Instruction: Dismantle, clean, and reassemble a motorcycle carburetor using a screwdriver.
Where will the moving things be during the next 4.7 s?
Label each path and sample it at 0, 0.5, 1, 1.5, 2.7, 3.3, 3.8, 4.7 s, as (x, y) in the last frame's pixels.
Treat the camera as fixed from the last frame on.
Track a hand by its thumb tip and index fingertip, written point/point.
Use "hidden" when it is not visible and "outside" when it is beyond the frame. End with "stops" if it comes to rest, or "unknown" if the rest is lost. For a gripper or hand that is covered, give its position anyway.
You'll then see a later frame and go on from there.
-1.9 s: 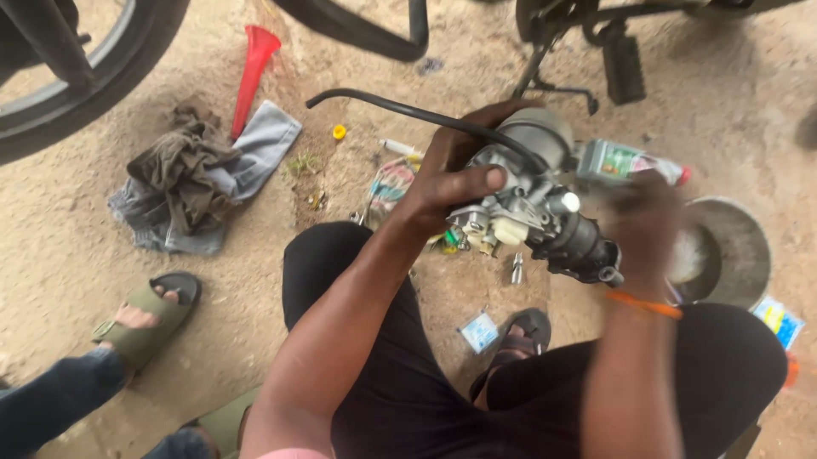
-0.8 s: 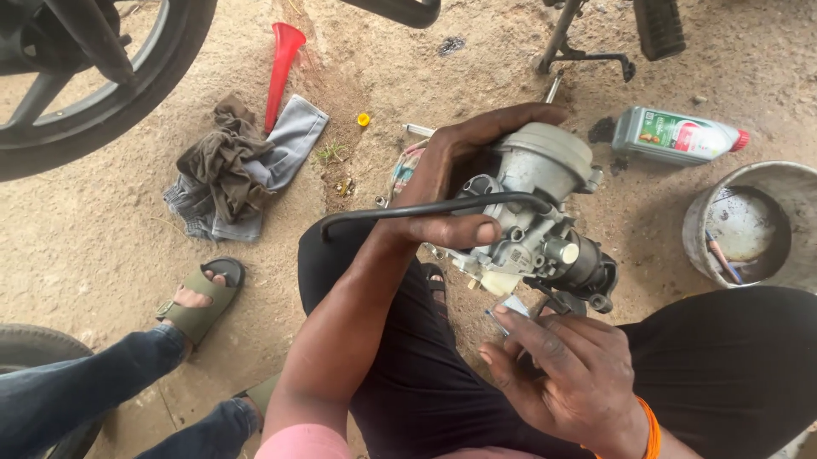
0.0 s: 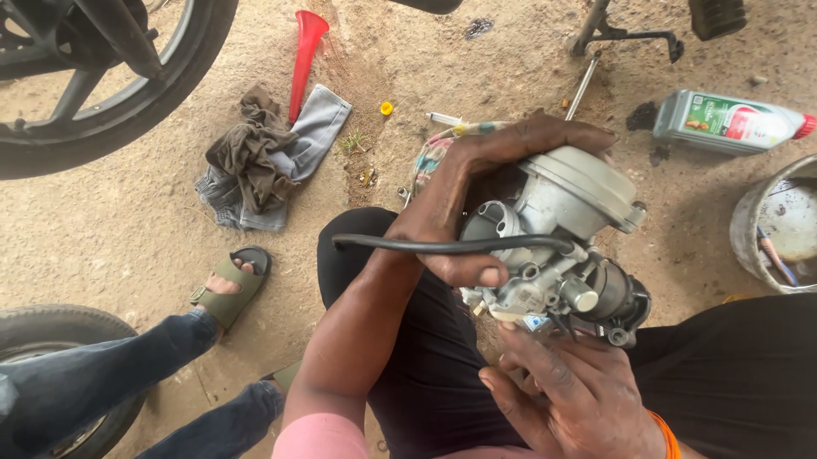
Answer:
metal carburetor with black hose: (557, 249) (567, 252) (568, 253) (564, 255) (588, 190) (589, 178) (580, 173) hidden
left hand: (500, 281)/(593, 145) (507, 297)/(595, 157) (509, 293)/(597, 158) (507, 295)/(592, 160) (550, 136)/(565, 152) (553, 110)/(588, 125) (542, 116)/(558, 127) unknown
right hand: (489, 380)/(504, 321) (490, 379)/(505, 327) (490, 378)/(505, 327) (489, 383)/(502, 332) (665, 238)/(638, 212) (644, 234)/(631, 205) (726, 295)/(696, 293) outside

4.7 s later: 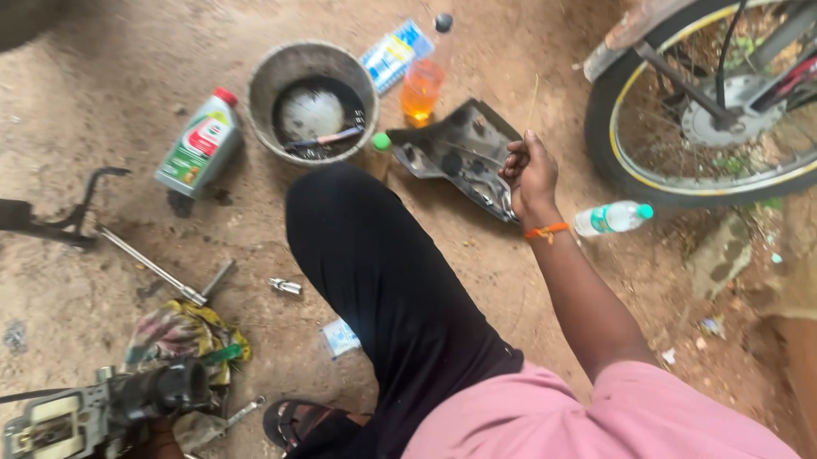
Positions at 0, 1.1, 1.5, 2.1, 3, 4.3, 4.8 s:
metal carburetor with black hose: hidden hidden (137, 400) (118, 432) (138, 428) (123, 449) outside
right hand: (532, 135)/(512, 150) (500, 193)/(502, 189) (496, 202)/(510, 196) (472, 186)/(477, 186) (176, 300)/(155, 297) (107, 440)/(49, 455) (123, 419)/(128, 415)

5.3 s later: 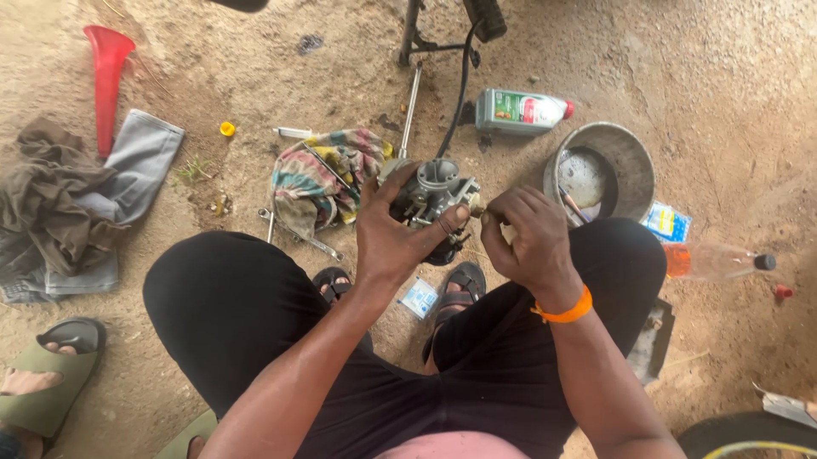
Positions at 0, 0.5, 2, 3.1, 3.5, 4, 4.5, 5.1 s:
metal carburetor with black hose: (439, 204) (437, 203) (431, 183) (367, 146) (383, 146) (398, 134) (342, 135) (316, 136)
long screwdriver with green handle: (351, 186) (351, 186) (351, 186) (431, 243) (391, 229) (399, 210) (460, 203) (418, 220)
left hand: (466, 216)/(418, 170) (465, 217)/(416, 169) (375, 164)/(386, 161) (292, 148)/(312, 134) (311, 143)/(331, 127) (354, 132)/(348, 117) (269, 133)/(290, 121) (238, 146)/(257, 130)
right hand: (487, 214)/(493, 214) (484, 215)/(490, 215) (395, 204)/(398, 185) (418, 215)/(405, 215) (376, 230)/(378, 210) (388, 220)/(408, 242) (480, 191)/(465, 200) (454, 224)/(444, 216)

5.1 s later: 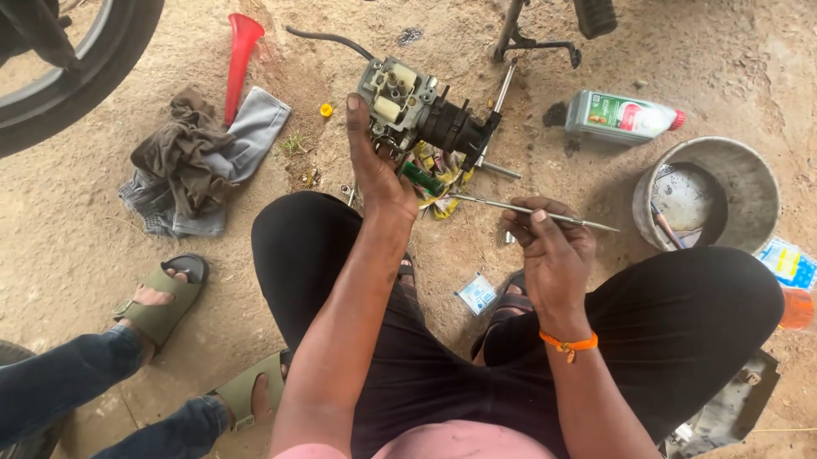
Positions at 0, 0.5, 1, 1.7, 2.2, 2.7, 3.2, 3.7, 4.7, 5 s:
metal carburetor with black hose: (419, 112) (423, 115) (465, 135) (485, 156) (521, 169) (504, 182) (497, 180) (467, 145) (452, 142) (454, 136)
long screwdriver with green handle: (504, 205) (504, 210) (514, 215) (557, 222) (613, 188) (606, 155) (588, 152) (556, 255) (486, 291) (494, 293)
left hand: (353, 112)/(365, 104) (360, 121)/(369, 111) (403, 139)/(416, 125) (456, 144)/(440, 127) (457, 146)/(472, 135) (452, 137)/(488, 153) (458, 145)/(479, 155) (438, 139)/(424, 123) (419, 131)/(411, 125) (408, 132)/(419, 124)
right hand: (542, 213)/(533, 204) (533, 218)/(525, 203) (508, 211)/(503, 204) (553, 216)/(541, 206) (568, 198)/(569, 173) (564, 179)/(571, 154) (556, 173)/(563, 149) (564, 285)/(583, 259) (503, 324)/(513, 292) (507, 324)/(516, 295)

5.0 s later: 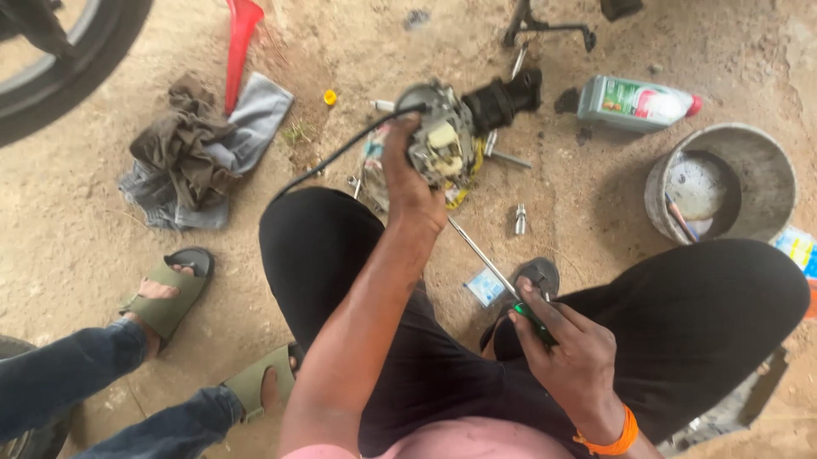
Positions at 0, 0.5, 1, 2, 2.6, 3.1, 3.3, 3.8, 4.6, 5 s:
metal carburetor with black hose: (460, 125) (456, 128) (469, 130) (467, 130) (445, 118) (451, 125) (451, 122) (462, 126) (449, 95) (436, 116)
long screwdriver with green handle: (503, 280) (500, 291) (506, 290) (525, 263) (536, 311) (518, 273) (520, 273) (527, 274) (516, 262) (489, 261)
left hand: (414, 121)/(424, 114) (408, 124)/(422, 117) (415, 120)/(434, 117) (416, 123)/(432, 123) (399, 120)/(411, 109) (403, 120)/(421, 111) (404, 121)/(420, 113) (428, 121)/(417, 111) (391, 108)/(418, 101) (374, 121)/(415, 105)
right hand: (515, 313)/(524, 285) (531, 319)/(505, 309) (535, 305)/(511, 300) (549, 286)/(552, 278) (561, 321)/(580, 312) (534, 307)/(549, 281) (539, 304)/(552, 280) (569, 311)/(572, 293) (549, 287)/(533, 290) (523, 285)/(499, 288)

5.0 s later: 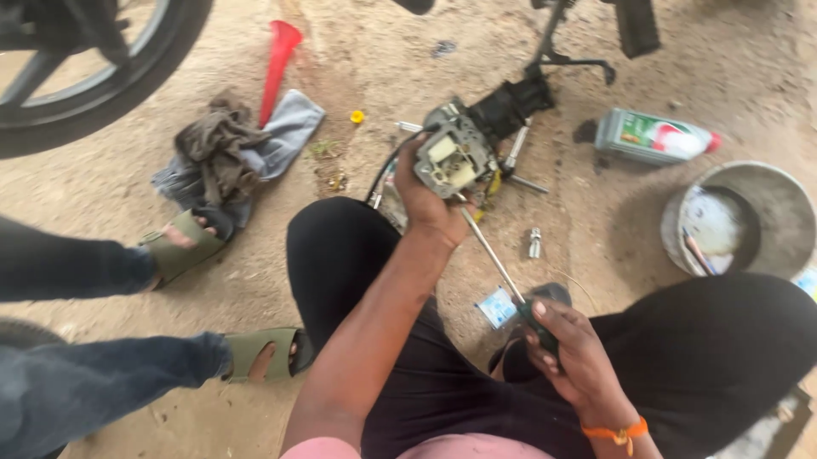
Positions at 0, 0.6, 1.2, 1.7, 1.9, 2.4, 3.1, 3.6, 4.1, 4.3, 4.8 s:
metal carburetor with black hose: (475, 138) (481, 140) (488, 145) stops
long screwdriver with green handle: (508, 280) (532, 273) (546, 325) (591, 290) (578, 291) (571, 284) (574, 285) (576, 287) (575, 290) (576, 291) (563, 287)
left hand: (417, 136)/(457, 126) (427, 136)/(461, 138) (438, 135)/(461, 133) (443, 143)/(457, 138) (452, 145)/(452, 141) (462, 148)/(418, 127) (467, 151)/(416, 124) (472, 151)/(413, 125) (473, 153)/(415, 127) (474, 154)/(413, 127) (480, 159)/(413, 122)
right hand: (540, 307)/(515, 308) (546, 304)/(561, 284) (557, 335)/(560, 324) (600, 326)/(626, 308) (592, 327)/(619, 309) (589, 324)/(611, 302) (590, 324)/(612, 304) (590, 326)/(612, 305) (586, 328)/(608, 306) (585, 328)/(607, 307) (579, 330)/(591, 309)

